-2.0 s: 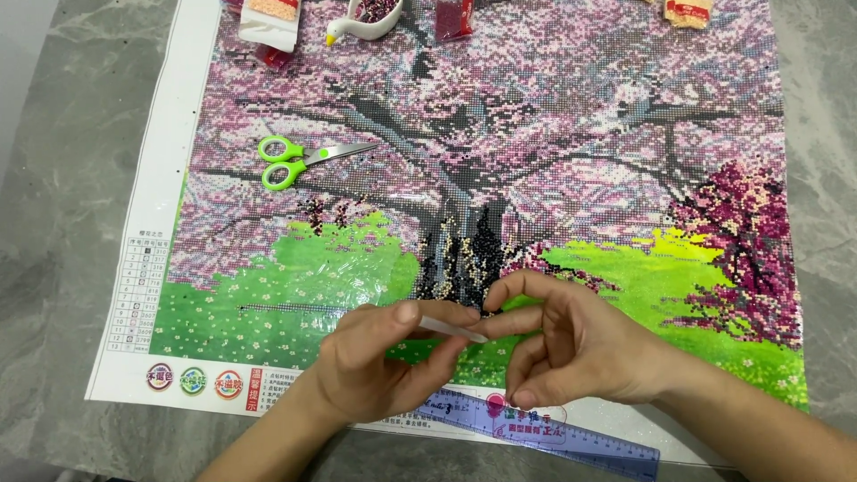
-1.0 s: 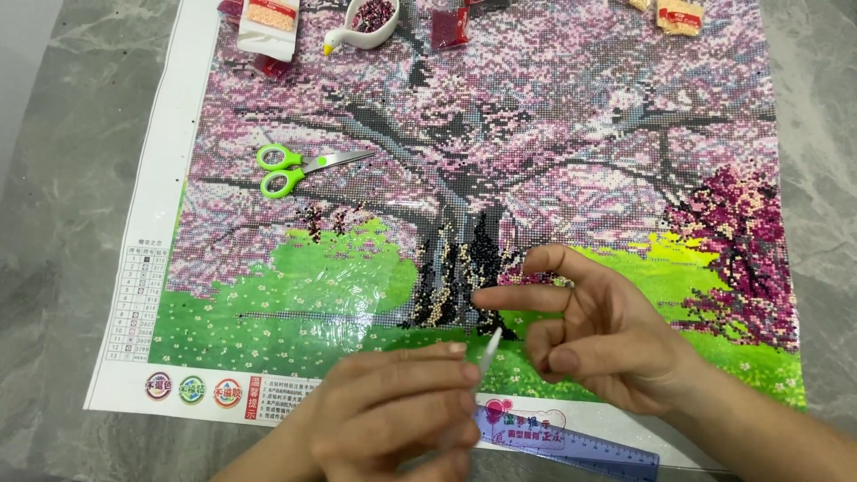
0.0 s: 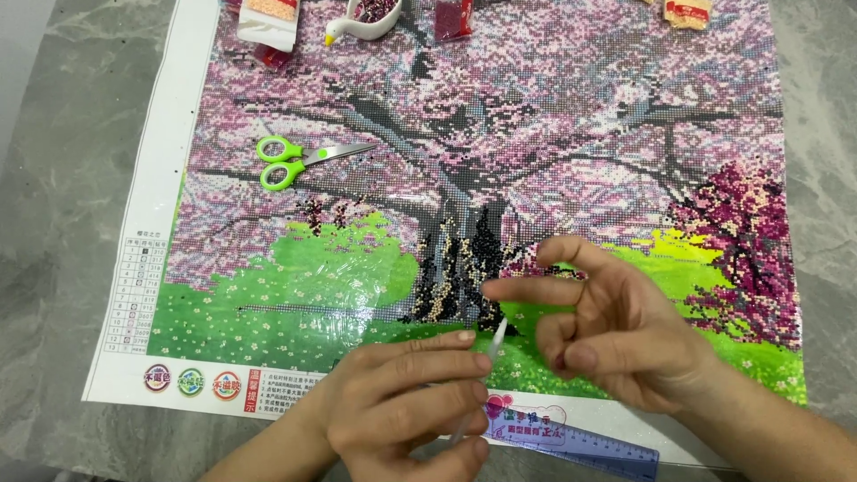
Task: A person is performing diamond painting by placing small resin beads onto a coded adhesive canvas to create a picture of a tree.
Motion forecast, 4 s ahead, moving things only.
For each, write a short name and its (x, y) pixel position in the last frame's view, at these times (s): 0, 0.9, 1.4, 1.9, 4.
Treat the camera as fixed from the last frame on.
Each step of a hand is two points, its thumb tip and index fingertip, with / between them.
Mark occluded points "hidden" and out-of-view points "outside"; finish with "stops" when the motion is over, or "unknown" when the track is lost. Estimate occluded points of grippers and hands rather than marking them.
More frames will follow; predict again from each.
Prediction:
translucent white diamond painting pen: (479, 378) (417, 327) (436, 326) (418, 308) (496, 274)
left hand: (491, 430)/(481, 420) (450, 336)/(416, 321) (463, 338)/(433, 313) (443, 321)/(412, 299) (516, 284)/(513, 270)
right hand: (571, 364)/(541, 268) (527, 331)/(549, 300) (533, 330)/(550, 294) (535, 332)/(550, 289) unknown

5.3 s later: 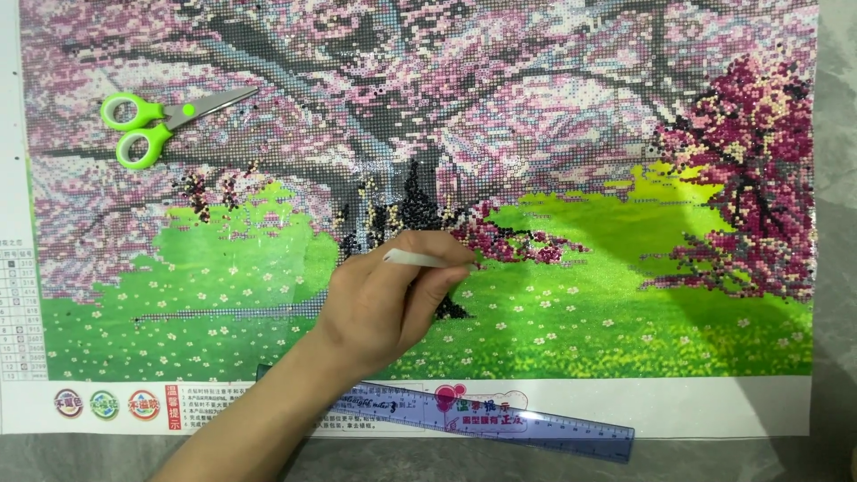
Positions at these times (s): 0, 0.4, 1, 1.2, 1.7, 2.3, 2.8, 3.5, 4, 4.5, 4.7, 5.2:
translucent white diamond painting pen: (426, 260) (430, 260) (348, 262) (339, 273) (342, 321) (305, 237) (385, 234) (392, 230) (386, 221) (382, 217) (365, 226) (356, 311)
left hand: (460, 273)/(457, 253) (460, 274)/(460, 253) (370, 279)/(369, 259) (366, 296)/(361, 274) (391, 339)/(376, 318) (358, 246)/(345, 234) (427, 246)/(424, 233) (426, 244)/(421, 234) (423, 238)/(417, 224) (424, 236)/(413, 220) (411, 244)/(407, 227) (415, 328)/(398, 304)

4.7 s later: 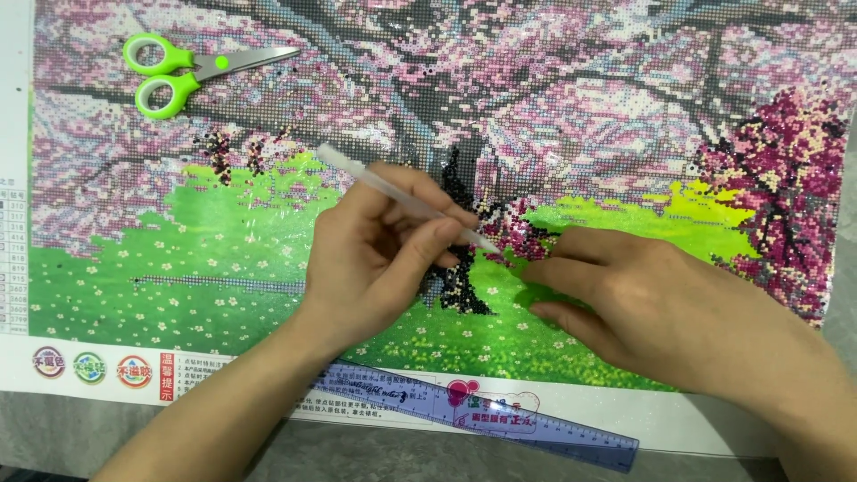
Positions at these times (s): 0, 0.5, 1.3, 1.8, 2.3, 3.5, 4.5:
translucent white diamond painting pen: (408, 201) (401, 284) (389, 306) (396, 307) (406, 303) (345, 269) (340, 416)
left hand: (453, 224)/(452, 207) (459, 308)/(446, 282) (442, 342)/(431, 309) (440, 342)/(434, 308) (442, 338)/(441, 301) (395, 317)/(393, 273) (368, 393)/(379, 380)
right hand: (538, 314)/(520, 279) (526, 334)/(518, 299) (542, 370)/(525, 343) (526, 390)/(527, 353) (530, 390)/(526, 353) (519, 388)/(520, 347) (434, 390)/(411, 361)

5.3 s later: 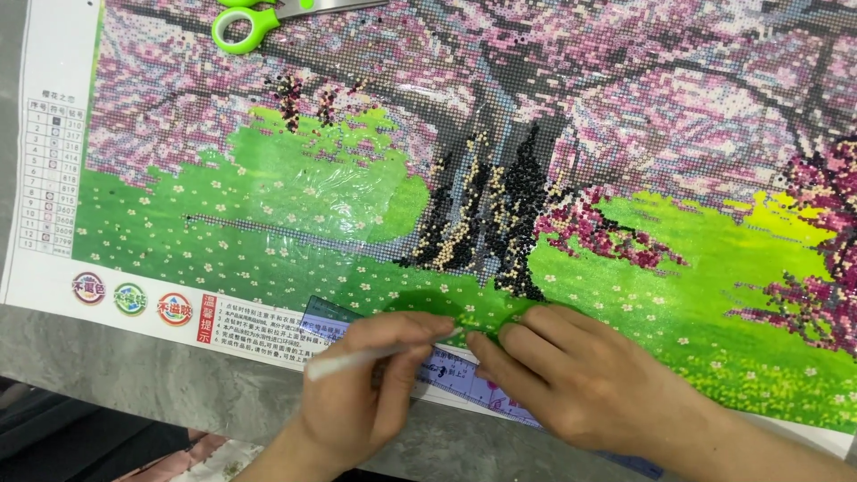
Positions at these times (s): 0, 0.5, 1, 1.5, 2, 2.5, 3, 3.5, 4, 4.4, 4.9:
translucent white diamond painting pen: (383, 351) (398, 368) (402, 371) (355, 335) (462, 247) (539, 175) (566, 218) (575, 228) (577, 230) (575, 232) (560, 212)
left hand: (416, 347)/(429, 332) (427, 355)/(443, 342) (433, 352)/(447, 346) (397, 343)/(402, 328) (541, 265)/(565, 250) (585, 192)/(592, 181) (596, 212)/(613, 201) (600, 216)/(618, 205) (602, 217)/(618, 209) (599, 216)/(617, 212) (601, 204)/(613, 202)
right hand: (485, 369)/(473, 337) (486, 366)/(476, 337) (485, 365)/(476, 337) (504, 380)/(490, 352) (519, 391)/(504, 378) (535, 367)/(518, 361) (538, 360)/(525, 356) (537, 355)/(525, 357) stops

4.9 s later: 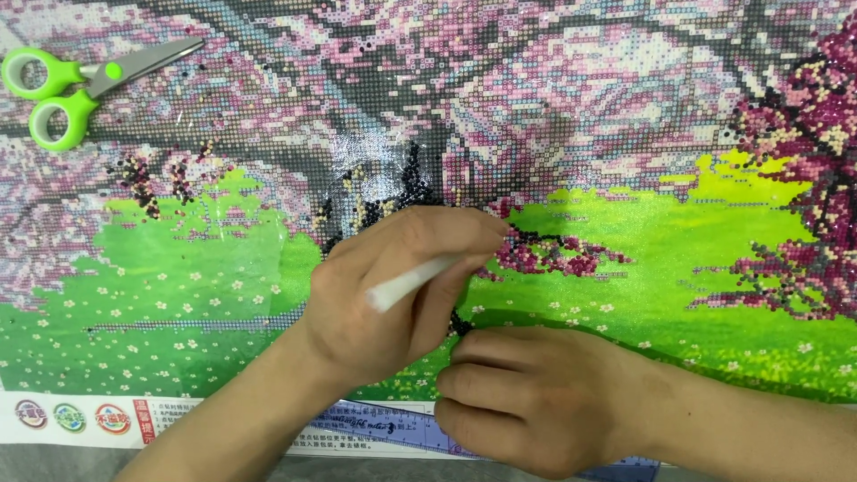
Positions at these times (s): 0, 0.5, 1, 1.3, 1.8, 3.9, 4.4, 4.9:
translucent white diamond painting pen: (428, 270) (453, 292) (338, 211) (376, 247) (398, 252) outside outside (125, 335)
left hand: (472, 252)/(494, 239) (483, 264)/(506, 252) (410, 262)/(421, 229) (425, 310)/(440, 273) (431, 317)/(452, 285) outside outside/(7, 276) (139, 361)/(162, 351)
right hand: (451, 419)/(453, 411) (449, 420)/(455, 412) (474, 369)/(473, 358) (495, 368)/(515, 315) (507, 344)/(535, 295) (306, 427)/(291, 405) (364, 446)/(354, 442) outside

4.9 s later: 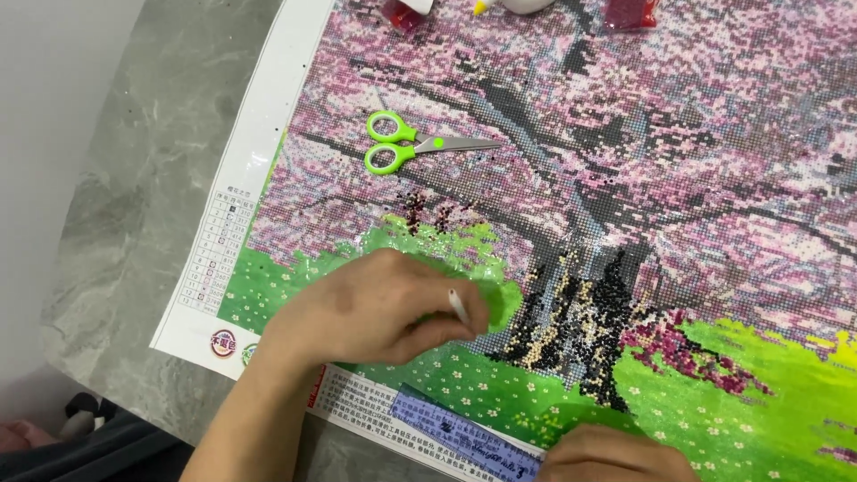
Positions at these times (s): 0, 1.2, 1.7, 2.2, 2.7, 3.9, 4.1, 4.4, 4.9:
translucent white diamond painting pen: (462, 313) (458, 289) (461, 297) (460, 303) (532, 343) (672, 334) (684, 349) (676, 332) (685, 336)
left hand: (473, 334)/(475, 333) (461, 320)/(459, 317) (465, 337)/(466, 324) (473, 355)/(476, 337) (595, 397)/(589, 381) (719, 362)/(714, 343) (742, 369)/(737, 357) (727, 354)/(717, 344) (720, 350)/(709, 348)

